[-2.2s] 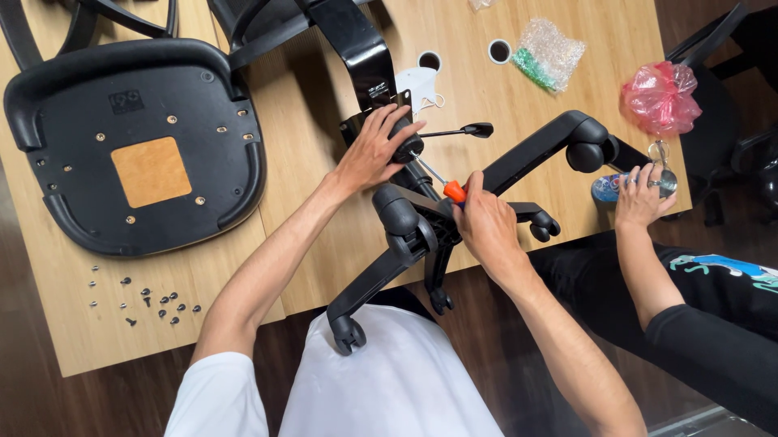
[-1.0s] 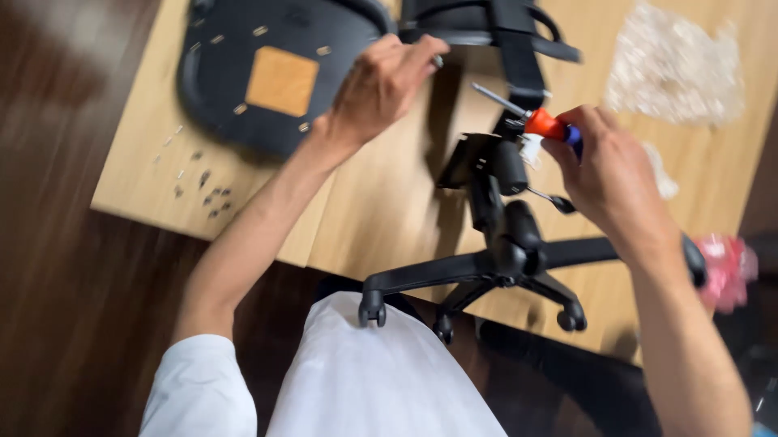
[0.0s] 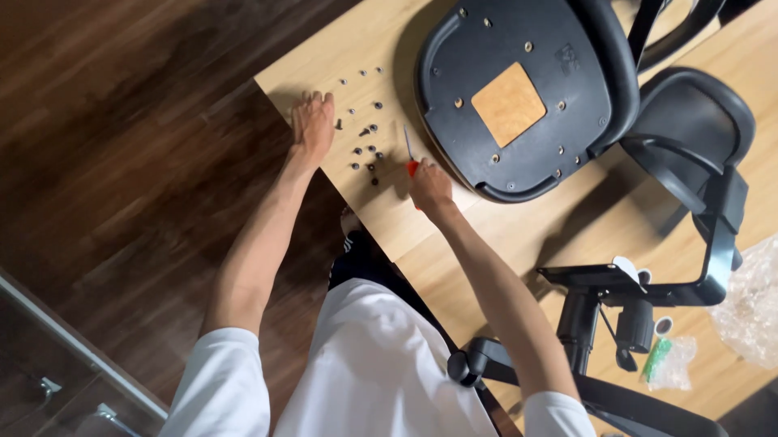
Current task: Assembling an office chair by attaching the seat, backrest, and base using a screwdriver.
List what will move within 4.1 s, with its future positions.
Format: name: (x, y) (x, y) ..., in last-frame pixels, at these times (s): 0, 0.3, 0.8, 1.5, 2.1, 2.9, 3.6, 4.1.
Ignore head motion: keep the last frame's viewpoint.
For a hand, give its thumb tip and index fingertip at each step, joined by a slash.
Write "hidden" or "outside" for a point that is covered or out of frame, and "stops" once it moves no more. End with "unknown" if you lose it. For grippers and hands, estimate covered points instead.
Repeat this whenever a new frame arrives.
orange and blue screwdriver: (413, 168) (406, 171) (462, 118) stops
small metal screw: (394, 107) (388, 98) (379, 85) (379, 85) hidden hidden hidden hidden
black office chair frame with wheeled base and backrest: (579, 318) (579, 318) (579, 318) (588, 305) (591, 319) (611, 350) (597, 336) (602, 334)
black cylindrical tension knob: (635, 325) (635, 325) (635, 325) (644, 306) (634, 314) (641, 340) (612, 343) (621, 338)
left hand: (322, 111)/(325, 102) (332, 112)/(327, 102) (650, 131)/(649, 124) (767, 284)/(740, 294) (749, 288)/(731, 298) (712, 299)/(708, 309) (704, 293)/(701, 303) (660, 313)/(644, 305)
right hand: (411, 178)/(423, 170) (405, 174)/(418, 173) (723, 223)/(741, 233) (616, 386)/(619, 382) (624, 379)/(630, 401) (645, 343)/(669, 349) (627, 324)/(607, 326) (629, 321)/(626, 323)

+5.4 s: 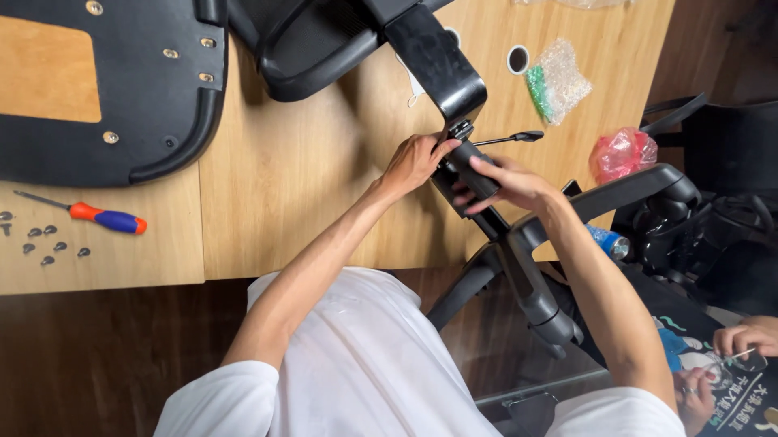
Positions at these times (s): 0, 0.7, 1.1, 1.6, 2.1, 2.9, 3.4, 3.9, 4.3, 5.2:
right hand: (467, 165)/(470, 166) (471, 162)/(466, 173) (470, 159)/(474, 159) (452, 183)/(480, 154) (449, 176)/(475, 154) (457, 161)/(467, 150) (464, 158)/(479, 144) (463, 160)/(468, 153) (451, 178)/(476, 150) (455, 164)/(466, 155)

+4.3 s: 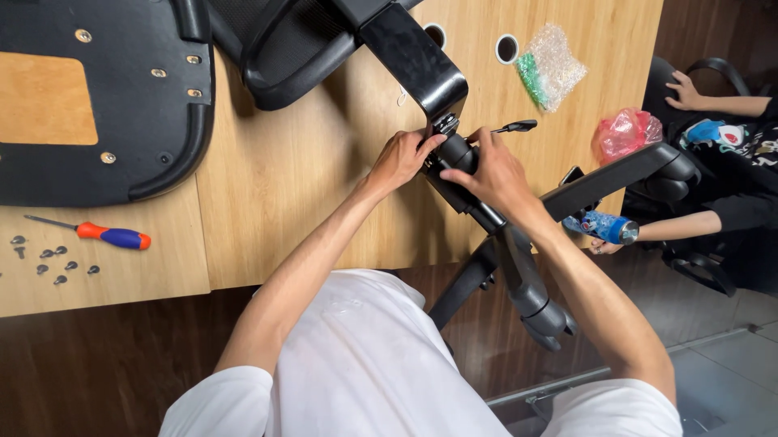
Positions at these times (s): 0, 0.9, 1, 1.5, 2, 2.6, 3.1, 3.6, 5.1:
black cylindrical tension knob: (459, 158) (461, 163) (465, 168) (466, 168) (468, 171) (460, 163) (467, 176) stops
left hand: (442, 136)/(423, 152) (443, 138)/(424, 152) (443, 137)/(425, 151) (443, 138)/(428, 152) (440, 142)/(433, 150) (439, 142)/(442, 147) (442, 143)/(442, 154) stops
right hand: (447, 172)/(473, 143) (452, 158)/(464, 148) (455, 153)/(457, 154) (448, 164)/(454, 160) (452, 156)/(461, 157) (444, 172)/(471, 157) (454, 169)/(463, 166) (457, 160)/(463, 165) (460, 160)/(460, 163)

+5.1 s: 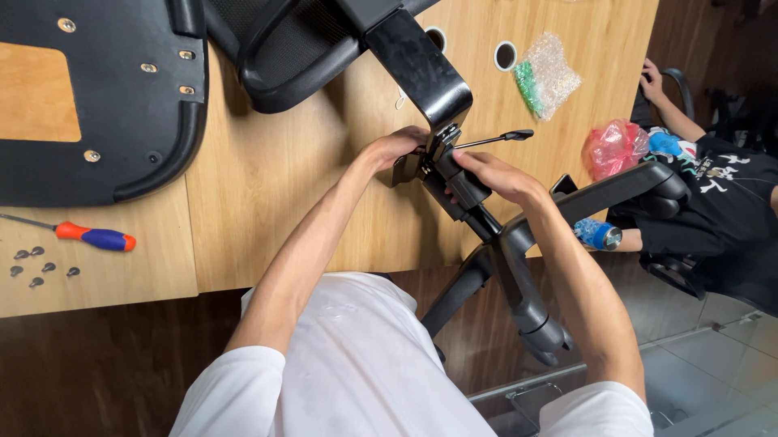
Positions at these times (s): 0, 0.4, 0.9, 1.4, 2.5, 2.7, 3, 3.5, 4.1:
right hand: (453, 160)/(452, 162) (450, 176)/(464, 157) (444, 180)/(461, 157) (443, 170)/(467, 151) (456, 152)/(459, 153) (446, 167)/(459, 158) (447, 165)/(466, 154) (449, 168)/(465, 155) (449, 163)/(474, 146)

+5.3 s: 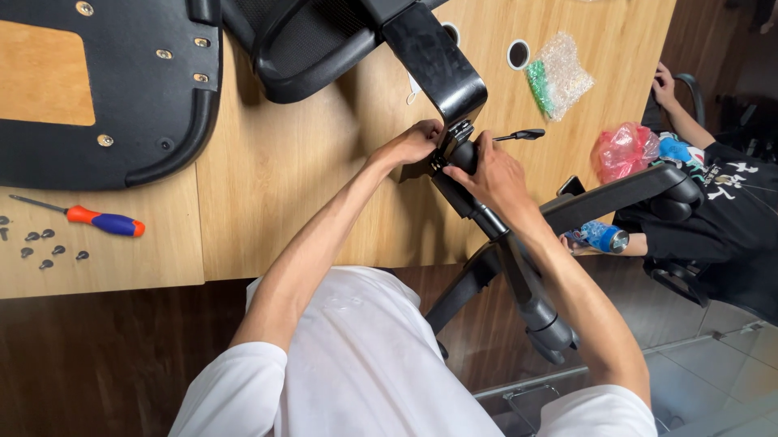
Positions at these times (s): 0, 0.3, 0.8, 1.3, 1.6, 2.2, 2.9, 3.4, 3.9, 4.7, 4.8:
black cylindrical tension knob: (466, 159) (479, 170) (473, 172) (476, 171) (470, 158) (470, 164) (465, 157) (463, 159) (464, 161) (474, 168) (477, 169)
right hand: (447, 172)/(480, 147) (472, 138)/(459, 159) (455, 160)/(465, 161) (476, 135)/(452, 160) (454, 160)/(473, 154) (455, 156)/(466, 153) (449, 171)/(477, 148) (449, 168)/(474, 150) (449, 164)/(469, 148) (460, 155)/(475, 149) (473, 139)/(464, 158)

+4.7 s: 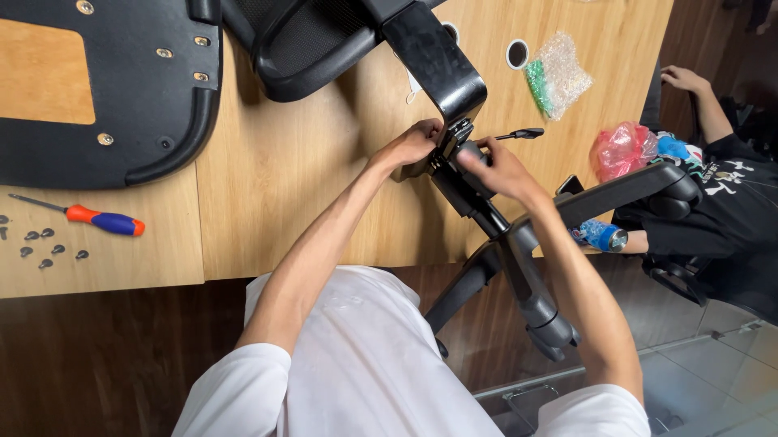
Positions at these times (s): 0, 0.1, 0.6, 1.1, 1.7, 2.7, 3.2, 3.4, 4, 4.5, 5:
left hand: (448, 137)/(443, 142) (446, 137)/(443, 141) (449, 137)/(444, 141) (450, 137)/(443, 143) (450, 137)/(444, 141) (448, 133)/(442, 138) (450, 133)/(444, 137) (448, 134)/(443, 137) (447, 134)/(442, 136) (440, 120)/(438, 130) (428, 106)/(428, 113)
right hand: (461, 155)/(475, 149) (474, 139)/(465, 158) (464, 157)/(481, 145) (451, 173)/(480, 145) (449, 169)/(484, 143) (477, 139)/(455, 162) (473, 144)/(467, 148) (476, 139)/(453, 162) (483, 136)/(453, 160) (460, 166)/(482, 143) (468, 179)/(484, 163)

